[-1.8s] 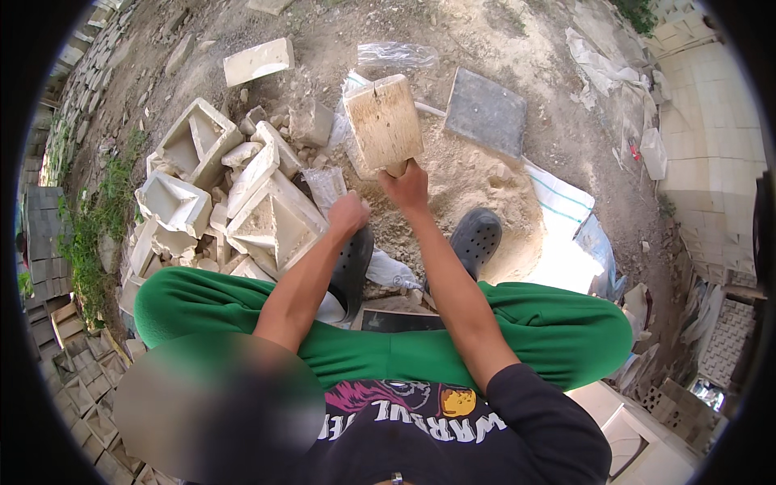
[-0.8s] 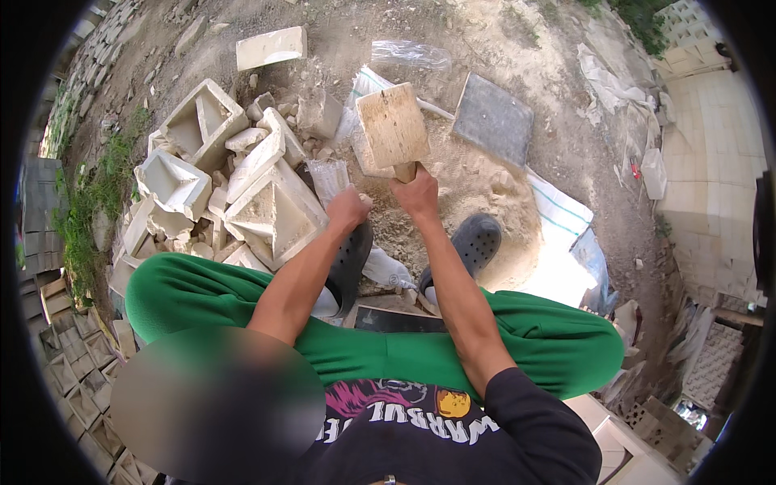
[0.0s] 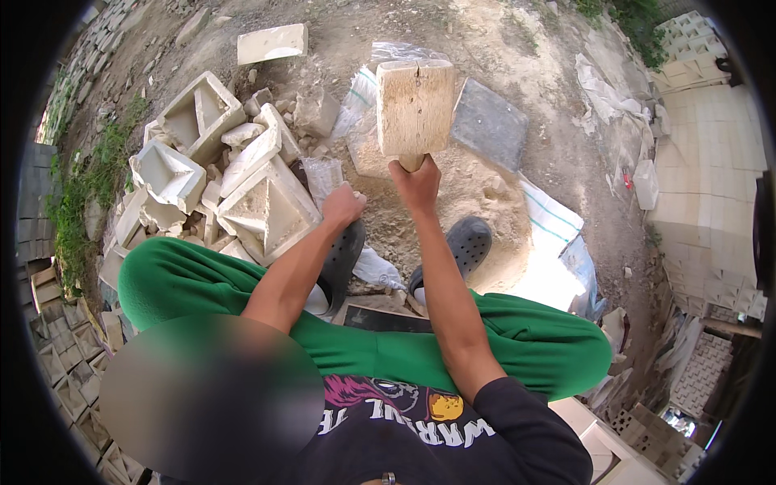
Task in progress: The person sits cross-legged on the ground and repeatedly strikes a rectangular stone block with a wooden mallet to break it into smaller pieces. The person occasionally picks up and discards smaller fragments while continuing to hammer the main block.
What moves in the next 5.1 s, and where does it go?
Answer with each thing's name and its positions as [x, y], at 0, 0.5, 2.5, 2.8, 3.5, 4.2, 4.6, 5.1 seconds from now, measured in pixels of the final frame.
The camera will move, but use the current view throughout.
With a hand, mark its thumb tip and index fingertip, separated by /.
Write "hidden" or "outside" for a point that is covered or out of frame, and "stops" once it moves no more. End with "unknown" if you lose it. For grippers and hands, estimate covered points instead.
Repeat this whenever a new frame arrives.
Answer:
wooden mallet: [415, 112] [413, 134] [399, 133] [399, 167] [433, 106] [424, 108] [405, 170] [408, 147]
left hand: [363, 196]/[348, 197] [361, 192]/[350, 193] [359, 194]/[349, 197] [346, 186]/[343, 188] [354, 178]/[348, 178] [360, 195]/[354, 188] [358, 193]/[355, 192] [367, 194]/[357, 185]
right hand: [395, 162]/[408, 156] [396, 178]/[410, 173] [389, 181]/[401, 174] [394, 216]/[402, 217] [418, 164]/[430, 163] [400, 165]/[409, 165] [393, 214]/[404, 216] [394, 190]/[408, 187]

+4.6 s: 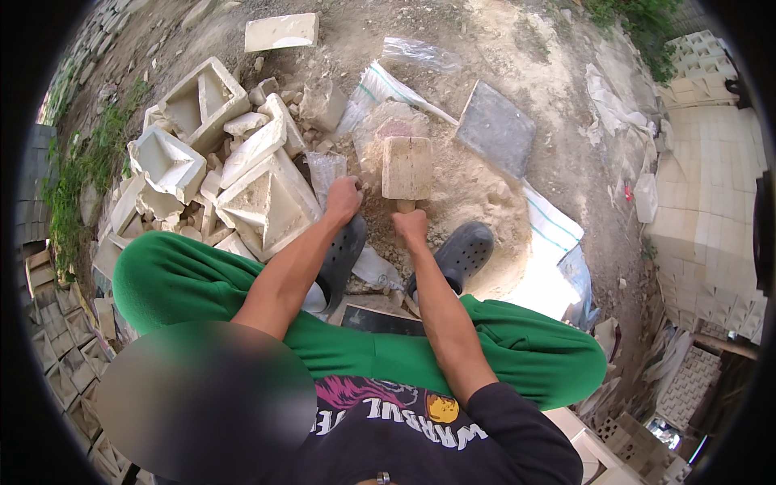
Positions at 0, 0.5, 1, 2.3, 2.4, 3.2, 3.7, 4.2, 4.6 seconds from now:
wooden mallet: [407, 171] [412, 148] [432, 124] [422, 122] [415, 135] [441, 155] [388, 164] [424, 122] [405, 145]
left hand: [359, 192]/[356, 190] [368, 194]/[358, 183] [365, 194]/[360, 182] [359, 195]/[361, 193] [360, 196]/[361, 195] [368, 163]/[365, 156] [364, 198]/[359, 195] stops
right hand: [394, 214]/[404, 216] [396, 191]/[410, 188] [407, 172]/[419, 169] [399, 173]/[412, 166] [396, 182]/[409, 176] [421, 200]/[424, 207] [386, 206]/[398, 203] [397, 171]/[410, 166] [397, 193]/[408, 194]

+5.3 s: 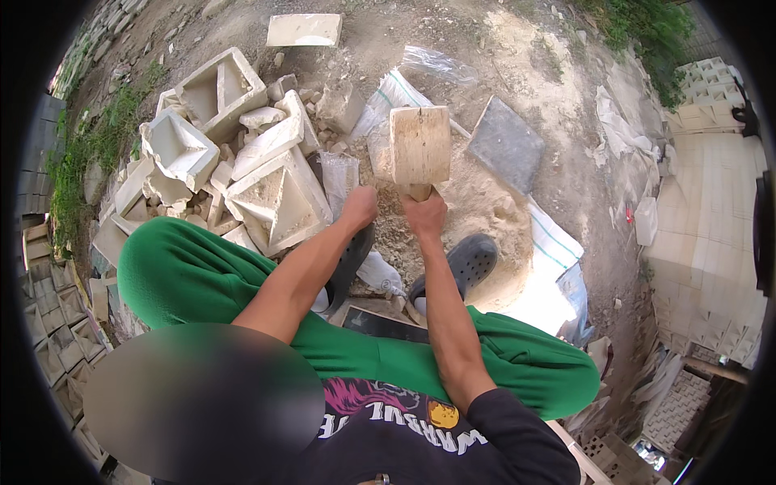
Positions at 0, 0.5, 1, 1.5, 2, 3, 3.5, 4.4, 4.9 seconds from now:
wooden mallet: [420, 148] [424, 168] [410, 178] [459, 158] [407, 172] [435, 143] [411, 164] [421, 153] [439, 170]
left hand: [371, 204]/[370, 204] [370, 202]/[369, 203] [371, 202]/[369, 200] [392, 173]/[386, 162] [365, 196]/[363, 186] [360, 185]/[362, 181] [360, 188]/[360, 189] [357, 190]/[358, 191] [376, 177]/[372, 168]
right hand: [406, 194]/[419, 192] [411, 212]/[419, 218] [401, 220]/[410, 223] [433, 201]/[436, 208] [404, 214]/[413, 216] [415, 190]/[425, 190] [403, 210]/[414, 211] [410, 200]/[420, 196] [420, 215]/[423, 222]

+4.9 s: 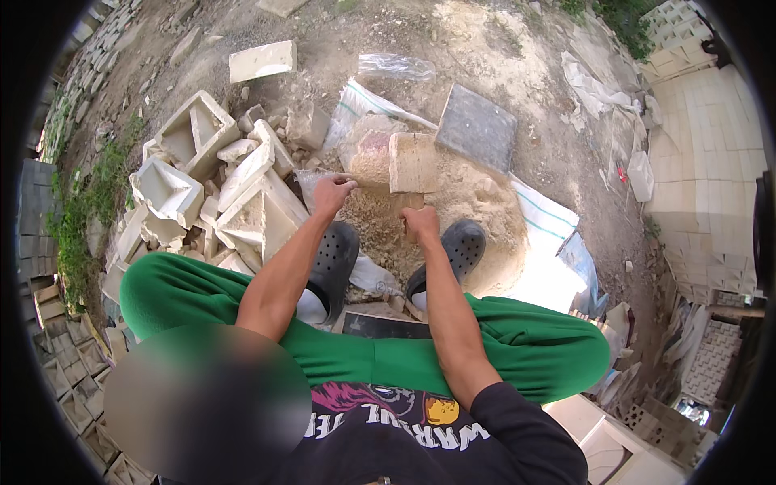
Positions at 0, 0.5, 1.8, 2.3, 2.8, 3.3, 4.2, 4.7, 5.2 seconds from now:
wooden mallet: [412, 166] [398, 120] [393, 132] [392, 154] [385, 163] [402, 164] [414, 120] [401, 124] [385, 153]
left hand: [353, 185]/[349, 178] [342, 201]/[340, 196] [356, 210]/[353, 207] [361, 210]/[352, 202] [373, 205]/[361, 199] [370, 211]/[367, 208] [359, 213]/[351, 209] [365, 224]/[363, 216] [367, 222]/[367, 225]
right hand: [402, 213]/[407, 220] [388, 175]/[400, 170] [381, 182]/[396, 172] [387, 203]/[399, 201] [390, 210]/[401, 209] [398, 210]/[405, 214] [393, 168]/[404, 162] [390, 175]/[401, 171] [387, 201]/[399, 201]

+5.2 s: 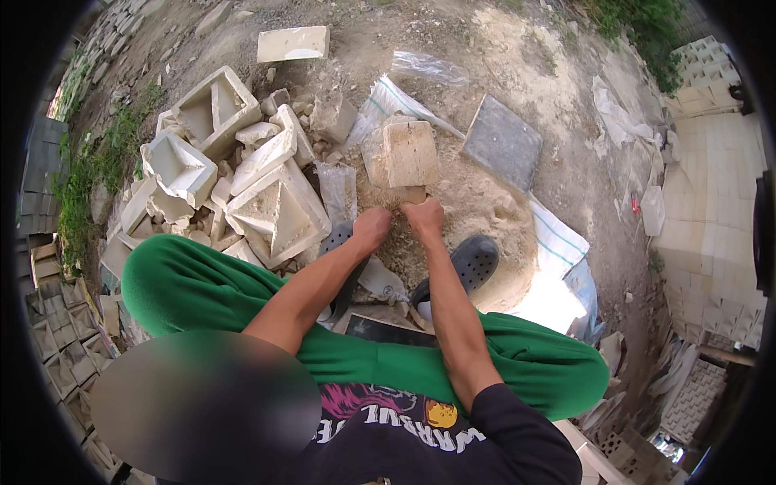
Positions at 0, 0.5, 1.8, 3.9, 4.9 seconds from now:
wooden mallet: [411, 156] [409, 161] [419, 167] [419, 147] [433, 162]
right hand: [407, 205]/[418, 207] [407, 208]/[418, 211] [415, 211]/[427, 214] [401, 195]/[414, 192] [422, 210]/[425, 217]

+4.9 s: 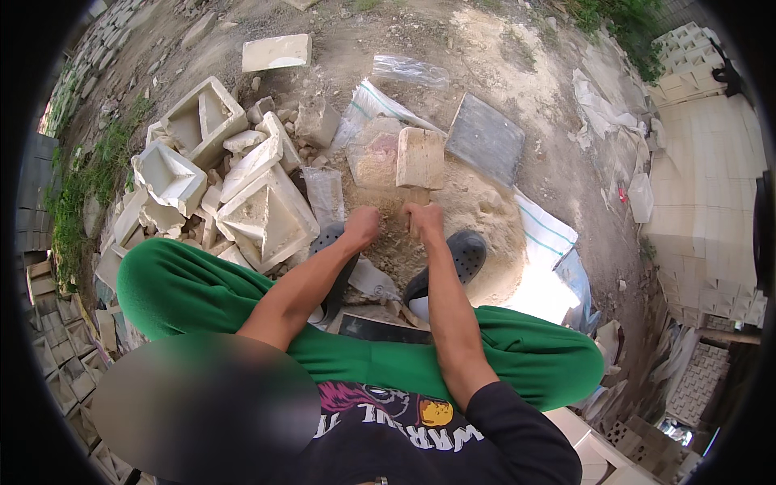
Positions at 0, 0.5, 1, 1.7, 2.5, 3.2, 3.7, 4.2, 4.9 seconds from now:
wooden mallet: [420, 161] [434, 147] [397, 168] [405, 166] [407, 146] [399, 154] [430, 157] [425, 131] [421, 129]
left hand: [375, 225]/[376, 223] [372, 178]/[370, 166] [376, 245]/[377, 238] [380, 244]/[379, 240] [378, 244]/[379, 243] [382, 238]/[381, 237] [396, 187]/[387, 176] [361, 216]/[354, 210] [371, 231]/[370, 230]
right hand: [411, 209]/[413, 216] [421, 198]/[425, 202] [392, 211]/[404, 213] [399, 212]/[406, 216] [399, 192]/[409, 186] [394, 199]/[406, 195] [417, 205]/[419, 211] [403, 179]/[412, 177] [397, 175]/[408, 171]

